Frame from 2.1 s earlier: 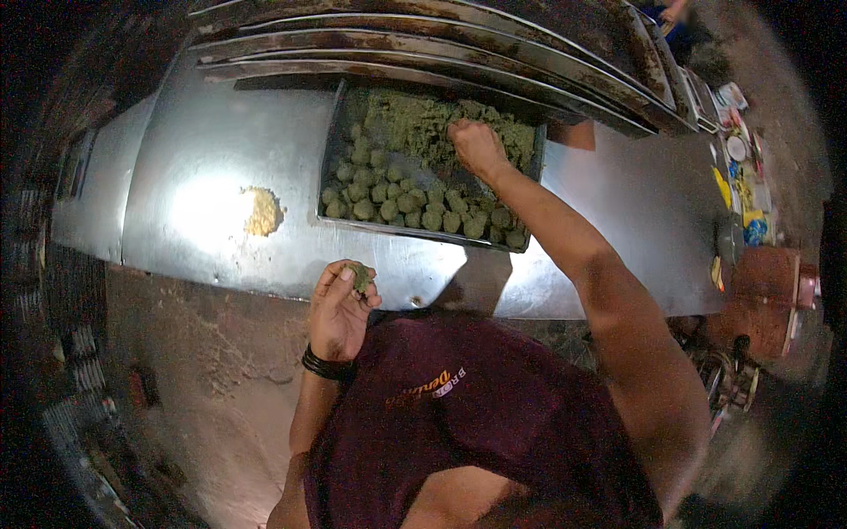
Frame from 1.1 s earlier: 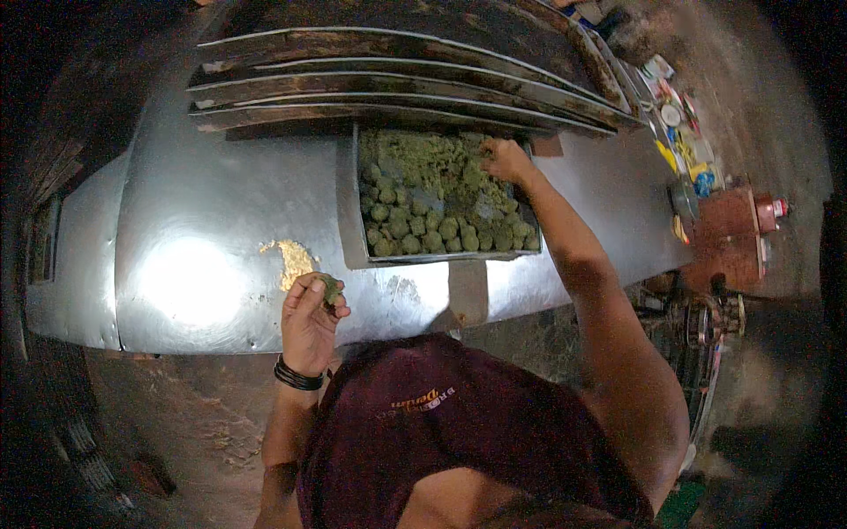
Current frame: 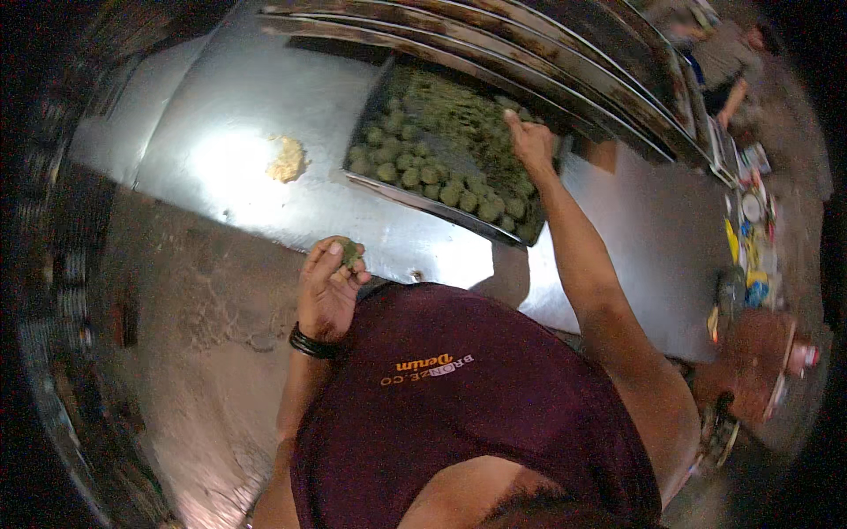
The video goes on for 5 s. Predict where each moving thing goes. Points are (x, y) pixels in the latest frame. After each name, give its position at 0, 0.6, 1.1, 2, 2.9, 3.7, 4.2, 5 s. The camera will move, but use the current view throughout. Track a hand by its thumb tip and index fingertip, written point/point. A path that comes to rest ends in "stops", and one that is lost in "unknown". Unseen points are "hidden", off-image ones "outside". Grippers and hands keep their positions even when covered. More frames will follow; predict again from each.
green dough ball: (345, 251) (248, 231) (328, 227) (291, 189) (372, 234) (316, 195) (298, 170) (365, 264)
green dough ball: hidden (515, 154) (521, 153) (430, 127) hidden hidden hidden hidden
left hand: (336, 249)/(344, 242) (237, 225)/(247, 223) (317, 216)/(329, 213) (283, 181)/(292, 181) (359, 225)/(370, 222) (307, 184)/(318, 184) (289, 160)/(299, 158) (353, 258)/(358, 252)
right hand: (505, 120)/(513, 134) (521, 131)/(515, 134) (538, 123)/(522, 137) (429, 116)/(434, 128) (468, 153)/(470, 146) (523, 134)/(535, 132) (519, 152)/(523, 147) (508, 124)/(520, 132)

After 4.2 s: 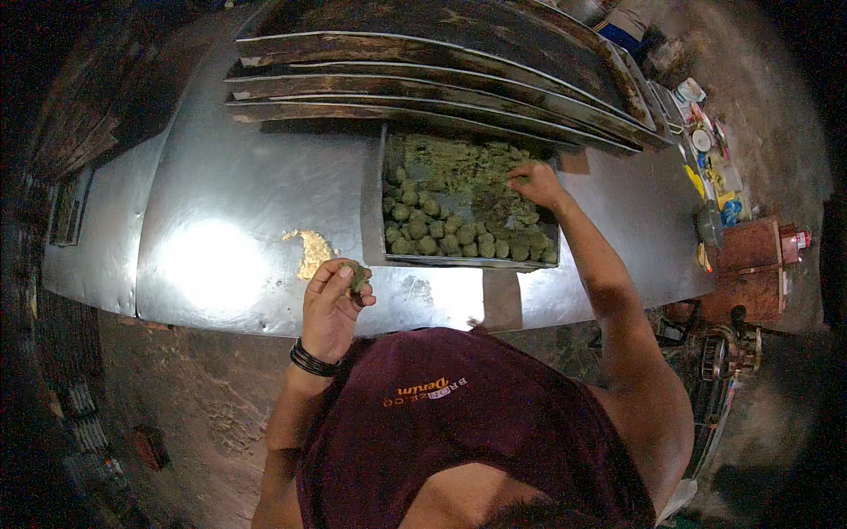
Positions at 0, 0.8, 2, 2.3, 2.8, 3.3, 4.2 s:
green dough ball: (356, 276) (445, 338) (368, 294) (431, 300) (442, 325) (389, 314) (350, 312)
green dough ball: (516, 183) hidden (533, 185) (530, 187) (521, 184) (493, 182) hidden
left hand: (344, 270)/(351, 265) (435, 337)/(434, 329) (356, 289)/(364, 284) (421, 295)/(424, 289) (437, 326)/(436, 318) (377, 310)/(382, 304) (339, 310)/(345, 305)
right hand: (513, 184)/(514, 177) (498, 163)/(505, 164) (535, 155)/(530, 167) (537, 160)/(528, 173) (524, 160)/(517, 169) (486, 161)/(483, 167) (472, 180)/(470, 168)

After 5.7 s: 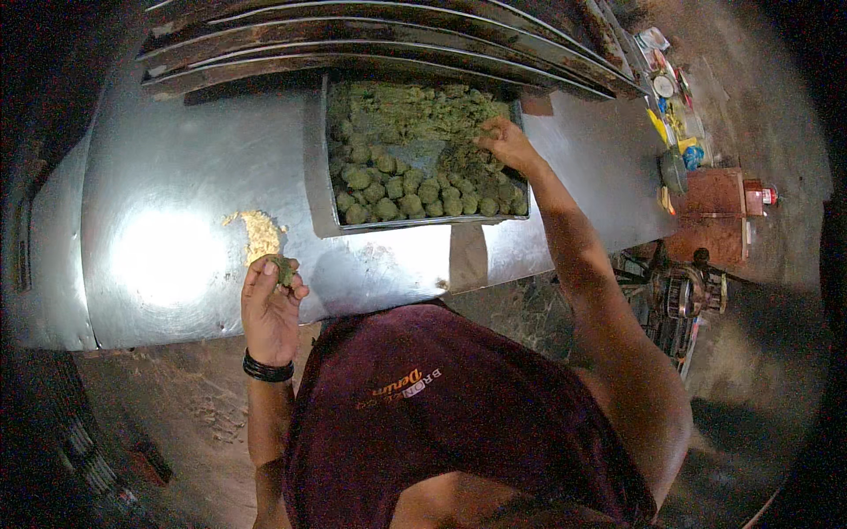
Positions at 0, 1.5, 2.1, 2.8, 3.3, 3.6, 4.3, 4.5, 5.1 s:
green dough ball: (281, 270) (337, 333) (253, 309) (374, 337) (401, 321) (356, 334) (283, 292) (331, 280) (445, 309)
green dough ball: hidden hidden hidden hidden hidden (444, 115) (481, 123) (490, 126) (493, 124)
left hand: (271, 266)/(278, 259) (321, 334)/(326, 320) (239, 309)/(245, 297) (362, 344)/(361, 334) (392, 330)/(389, 319) (344, 336)/(343, 325) (271, 289)/(280, 278) (324, 282)/(328, 270) (438, 314)/(435, 304)
right hand: (476, 133)/(489, 136) (491, 100)/(485, 108) (420, 121)/(428, 132) (435, 115)/(426, 103) (407, 135)/(402, 130) (438, 124)/(434, 112) (484, 127)/(503, 130) (484, 134)/(488, 123) (477, 124)/(475, 119)

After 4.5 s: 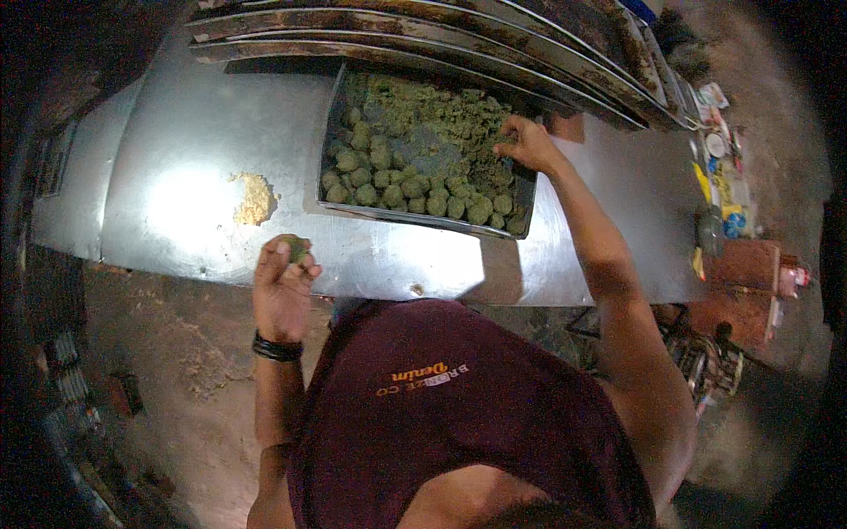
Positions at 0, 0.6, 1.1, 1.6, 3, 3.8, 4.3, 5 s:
green dough ball: (291, 247) (396, 306) (342, 293) (286, 256) (370, 275) (241, 246) (294, 268) (501, 158)
green dough ball: (507, 138) (510, 137) (513, 136) hidden (517, 153) (428, 136) hidden hidden
left hand: (282, 246)/(292, 238) (384, 308)/(386, 298) (331, 296)/(334, 279) (275, 256)/(284, 241) (359, 276)/(362, 269) (232, 246)/(238, 240) (285, 269)/(289, 260) (494, 159)/(485, 147)
right hand: (498, 144)/(506, 135) (491, 132)/(493, 129) (504, 137)/(505, 128) (542, 124)/(536, 130) (514, 125)/(506, 142) (433, 138)/(433, 130) (428, 130)/(419, 119) (501, 130)/(488, 130)

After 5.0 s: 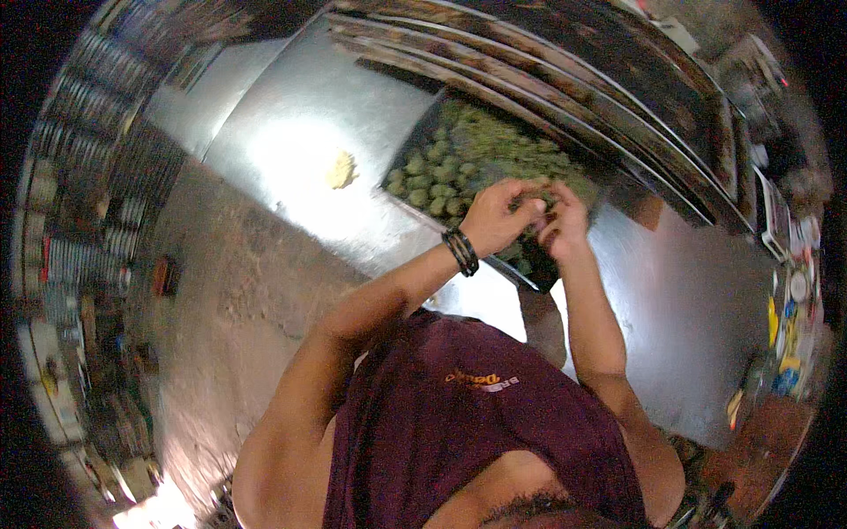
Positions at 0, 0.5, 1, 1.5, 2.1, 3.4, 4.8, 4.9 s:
green dough ball: (540, 202) (424, 146) hidden hidden hidden hidden hidden hidden
pale yellow puffed rice cracker: (343, 171) (343, 171) (341, 171) (277, 156) (97, 225) (335, 190) stops
left hand: (531, 200)/(531, 190) (430, 162)/(421, 134) (353, 195)/(334, 159) (257, 178)/(289, 133) (103, 246)/(125, 187) (333, 205)/(326, 173) (309, 174)/(308, 155) (310, 174)/(310, 155)
right hand: (556, 182)/(545, 179) (552, 192)/(558, 175) (537, 222)/(557, 212) (566, 232)/(577, 229) (570, 235)/(580, 234) (510, 170)/(514, 157) (578, 206)/(591, 197) (575, 203)/(590, 194)

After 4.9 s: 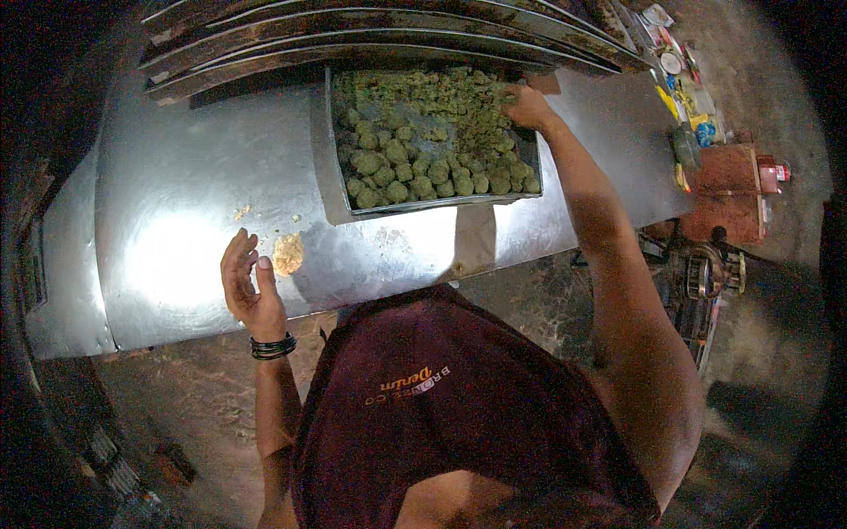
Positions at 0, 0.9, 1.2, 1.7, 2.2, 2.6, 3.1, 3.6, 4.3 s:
small puffed rice fragment: (242, 212) (242, 212) (242, 212) (242, 212) (242, 212) (242, 212) (242, 212) (268, 205) hidden
green dough ball: hidden hidden (488, 106) hidden hidden hidden hidden (544, 118) (544, 114)
left hand: (264, 258)/(245, 237) (408, 329)/(394, 325) (399, 326)/(388, 322) (284, 290)/(268, 280) (275, 227)/(281, 211) (243, 343)/(241, 331) (246, 220)/(234, 204) (262, 209)/(258, 199) (314, 210)/(305, 209)
right hand: (500, 108)/(504, 94) (481, 90)/(483, 94) (489, 112)/(477, 96) (494, 80)/(500, 93) (517, 118)/(517, 117) (517, 106)/(519, 105) (503, 104)/(499, 101) (538, 112)/(531, 107) (540, 106)/(532, 100)

